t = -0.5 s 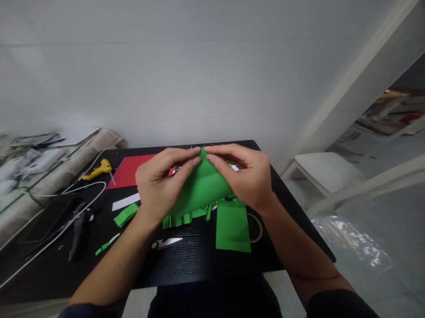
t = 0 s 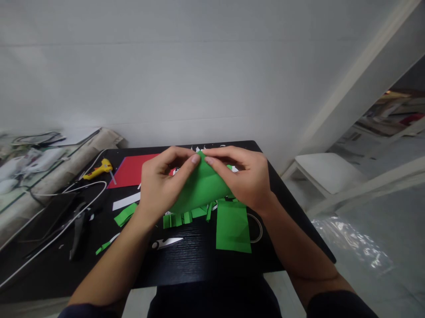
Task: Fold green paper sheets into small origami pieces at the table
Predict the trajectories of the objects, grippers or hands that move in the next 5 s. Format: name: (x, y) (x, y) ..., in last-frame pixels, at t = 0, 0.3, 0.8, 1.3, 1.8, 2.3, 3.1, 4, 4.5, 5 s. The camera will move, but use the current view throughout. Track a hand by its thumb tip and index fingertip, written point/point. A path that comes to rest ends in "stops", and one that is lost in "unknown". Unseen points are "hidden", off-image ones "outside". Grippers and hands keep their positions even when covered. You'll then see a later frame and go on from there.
large green paper sheet: (201, 185) (201, 185) (200, 185) (199, 186) (191, 184) (192, 180) (191, 180) (203, 171) (197, 128) (216, 150)
left hand: (197, 157)/(198, 160) (197, 157)/(198, 159) (198, 158)/(199, 160) (199, 157)/(198, 160) (184, 149)/(182, 152) (167, 138)/(166, 143) (160, 136)/(159, 141) (173, 142)/(171, 144) (168, 139)/(174, 150) (192, 166)/(186, 178)
right hand: (207, 158)/(200, 153) (207, 158)/(200, 154) (208, 158)/(200, 154) (207, 159)/(198, 155) (209, 166)/(206, 152) (220, 152)/(220, 147) (225, 141)/(228, 141) (232, 135)/(237, 136) (240, 127)/(240, 137) (230, 134)/(226, 134)

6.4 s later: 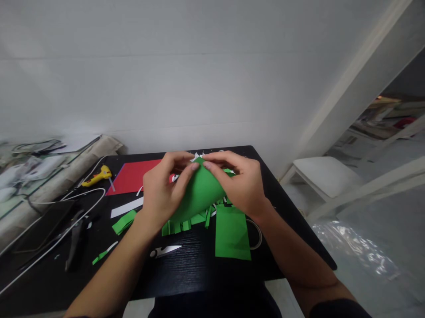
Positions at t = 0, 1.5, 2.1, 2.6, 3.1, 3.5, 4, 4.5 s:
large green paper sheet: (199, 193) (200, 192) (195, 195) (195, 195) (187, 184) (185, 184) (184, 186) (178, 219)
left hand: (197, 165)/(195, 160) (196, 167)/(202, 158) (194, 165)/(196, 167) (195, 165)/(195, 167) (166, 149)/(165, 152) (156, 146)/(157, 149) (153, 148)/(153, 151) (141, 183)/(142, 188)
right hand: (205, 162)/(200, 159) (206, 162)/(200, 157) (204, 164)/(195, 163) (202, 166)/(196, 161) (213, 162)/(214, 155) (218, 155)/(220, 147) (218, 154)/(222, 151) (210, 183)/(213, 178)

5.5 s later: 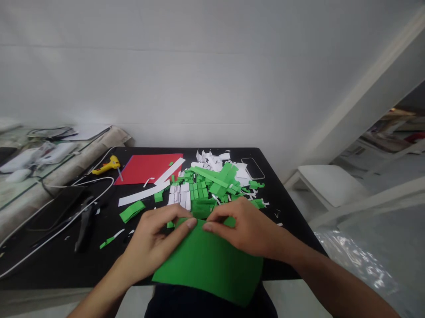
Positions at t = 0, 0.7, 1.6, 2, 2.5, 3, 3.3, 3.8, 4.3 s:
large green paper sheet: (208, 259) (204, 262) (205, 238) (205, 239) (203, 239) (201, 253) (201, 252) (203, 245) (209, 261)
left hand: (192, 220)/(192, 228) (205, 235)/(205, 239) (183, 214)/(178, 225) (180, 216)/(181, 222) (176, 217)/(174, 222) (173, 214)/(172, 215) (174, 211)/(175, 216) (185, 214)/(183, 222) (217, 230)/(213, 239)
right hand: (205, 227)/(206, 234) (214, 234)/(213, 240) (225, 218)/(233, 229) (224, 215)/(227, 225) (222, 215)/(224, 227) (224, 214)/(229, 227) (224, 216)/(230, 228) (234, 218)/(234, 220) (223, 223)/(226, 231)

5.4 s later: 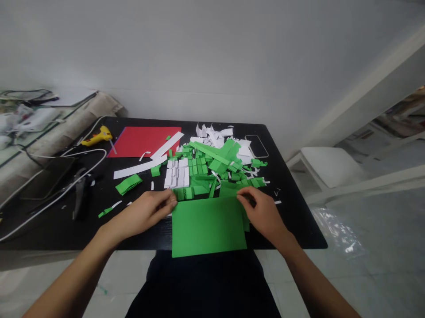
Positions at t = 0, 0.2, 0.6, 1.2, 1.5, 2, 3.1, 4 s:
large green paper sheet: (209, 226) (209, 225) (206, 230) (191, 227) (195, 221) (200, 233) (212, 194) (212, 207)
left hand: (176, 201)/(171, 210) (181, 202)/(178, 210) (181, 203)/(181, 208) (173, 198)/(173, 203) (171, 197)/(173, 199) (198, 205)/(200, 206) (186, 201)/(183, 187) (190, 189)/(186, 198)
right hand: (237, 194)/(235, 194) (218, 200)/(214, 193) (206, 201)/(204, 206) (233, 203)/(232, 208) (230, 197)/(227, 193) (211, 205)/(208, 207) (240, 186)/(239, 186) (225, 193)/(223, 196)

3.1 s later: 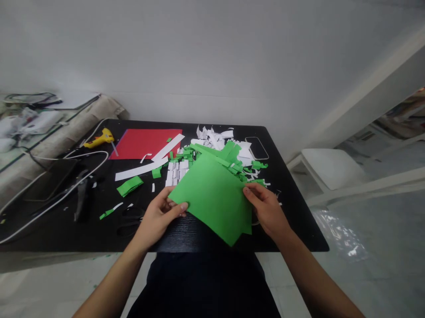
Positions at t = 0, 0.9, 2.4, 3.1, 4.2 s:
large green paper sheet: (212, 196) (212, 209) (206, 212) (209, 197) (209, 180)
left hand: (187, 203)/(183, 189) (190, 192)/(187, 200) (185, 192)/(181, 201) (181, 192)/(180, 196) (185, 190)/(188, 186)
right hand: (241, 188)/(239, 188) (226, 195)/(224, 198) (234, 182)/(237, 200) (243, 187)/(247, 202) (235, 198)/(231, 187)

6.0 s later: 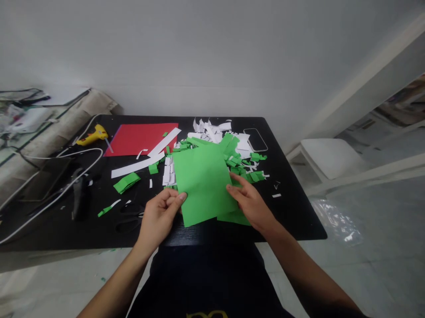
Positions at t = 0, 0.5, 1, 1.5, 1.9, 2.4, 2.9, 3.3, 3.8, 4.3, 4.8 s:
large green paper sheet: (203, 184) (199, 178) (203, 199) (207, 233) (198, 233) (196, 238) stops
small green paper rectangle: (232, 216) (232, 216) (232, 216) (232, 216) (232, 216) (234, 201) (216, 190) (213, 194) (219, 194) (255, 177) (251, 175)
left hand: (186, 194)/(182, 204) (181, 193)/(177, 201) (164, 203)/(167, 189) (206, 211)/(205, 215) (199, 207)/(200, 211) (191, 212)/(195, 214) stops
right hand: (225, 185)/(223, 175) (222, 195)/(225, 207) (228, 197)/(243, 210) (212, 215)/(215, 221) (220, 207)/(218, 213) (235, 183)/(229, 175) (232, 170)/(220, 178) (219, 180)/(198, 178) (225, 175)/(213, 175) (249, 150)/(244, 134) (242, 192)/(244, 170)

